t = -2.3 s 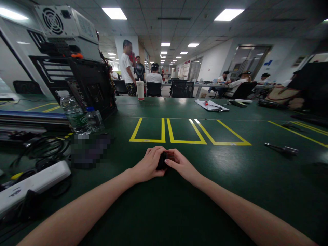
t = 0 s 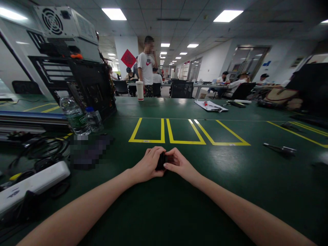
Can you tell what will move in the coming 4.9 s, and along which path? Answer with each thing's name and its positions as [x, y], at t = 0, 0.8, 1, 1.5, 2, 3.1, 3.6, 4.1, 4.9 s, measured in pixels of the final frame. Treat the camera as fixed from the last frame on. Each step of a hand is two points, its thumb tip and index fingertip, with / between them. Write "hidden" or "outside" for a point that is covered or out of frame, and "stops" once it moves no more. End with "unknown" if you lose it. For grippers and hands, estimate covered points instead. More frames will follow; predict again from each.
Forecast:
left hand: [164, 171]/[169, 152] [164, 171]/[169, 153] [164, 171]/[168, 153] [165, 171]/[169, 153] [163, 171]/[168, 153] [163, 171]/[167, 153] [164, 171]/[168, 153] [164, 170]/[169, 152] [165, 163]/[163, 148]
right hand: [166, 166]/[167, 157] [166, 163]/[166, 157] [166, 163]/[165, 155] [166, 164]/[165, 155] [165, 167]/[167, 158] [166, 168]/[166, 156] [166, 165]/[165, 155] [167, 163]/[164, 155] [171, 165]/[173, 152]

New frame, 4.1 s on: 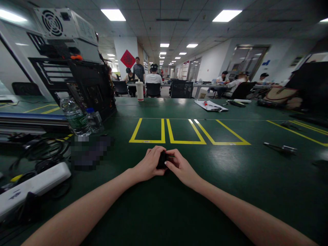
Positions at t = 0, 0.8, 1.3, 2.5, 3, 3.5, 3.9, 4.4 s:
left hand: [165, 170]/[169, 152] [166, 163]/[164, 148] [166, 166]/[164, 148] unknown
right hand: [168, 163]/[165, 155] [171, 165]/[173, 152] [171, 165]/[169, 157] [177, 181]/[173, 178] [165, 155]/[164, 151] [166, 166]/[167, 156] [165, 166]/[165, 157] [167, 158]/[166, 155]

